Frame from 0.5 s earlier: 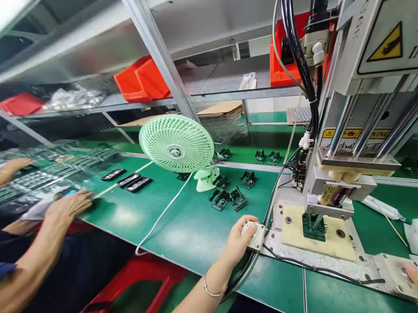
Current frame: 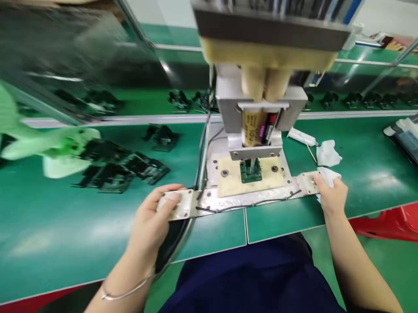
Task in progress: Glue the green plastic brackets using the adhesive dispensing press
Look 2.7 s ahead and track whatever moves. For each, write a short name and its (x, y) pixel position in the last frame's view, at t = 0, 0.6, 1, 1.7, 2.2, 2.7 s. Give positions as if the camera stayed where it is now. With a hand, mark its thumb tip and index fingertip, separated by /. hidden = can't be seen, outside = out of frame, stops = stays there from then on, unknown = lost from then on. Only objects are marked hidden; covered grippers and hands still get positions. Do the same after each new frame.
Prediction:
green plastic bracket: (251, 170) (251, 170) (251, 170) (250, 168) (236, 221) (240, 290)
white wiping cloth: (329, 177) (329, 177) (330, 178) (328, 177) (332, 177) (274, 250)
left hand: (183, 191)/(180, 188) (186, 193)/(178, 188) (183, 191)/(181, 188) (251, 181)/(243, 156) (249, 188)/(252, 209) (267, 243)/(269, 263)
right hand: (314, 173)/(317, 175) (314, 174)/(319, 171) (315, 174)/(321, 172) (314, 174)/(319, 172) (321, 177)/(323, 177) outside/(281, 268)

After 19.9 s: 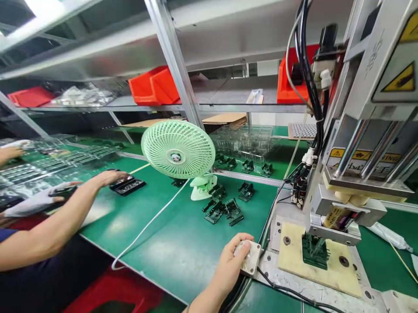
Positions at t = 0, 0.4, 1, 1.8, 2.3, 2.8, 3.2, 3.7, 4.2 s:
green plastic bracket: (315, 250) (315, 250) (315, 250) (315, 250) (315, 250) (315, 250) (312, 244) outside outside
left hand: (251, 241)/(252, 243) (252, 241)/(250, 241) (256, 246)/(251, 236) (255, 244)/(251, 237) (251, 241)/(249, 237) (284, 249)/(274, 217) (323, 255)/(313, 232) outside outside

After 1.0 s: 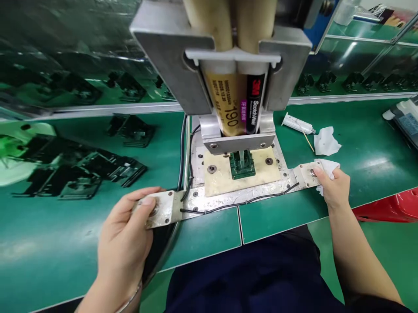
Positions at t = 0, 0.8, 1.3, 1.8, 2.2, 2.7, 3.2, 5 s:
green plastic bracket: (242, 163) (242, 163) (242, 163) (242, 163) (238, 165) (228, 286) outside hidden
white wiping cloth: (328, 170) (330, 169) (328, 169) (327, 171) (326, 170) (323, 228) (280, 290) (326, 174)
left hand: (163, 199)/(156, 190) (162, 197)/(157, 191) (157, 195)/(159, 190) (196, 188)/(171, 157) (244, 173)/(236, 153) (257, 250)/(269, 271) (246, 291)/(273, 281) unknown
right hand: (313, 167)/(314, 167) (316, 167)/(318, 171) (314, 167)/(318, 173) (312, 169)/(314, 169) (312, 169)/(314, 170) (321, 264)/(302, 237) unknown

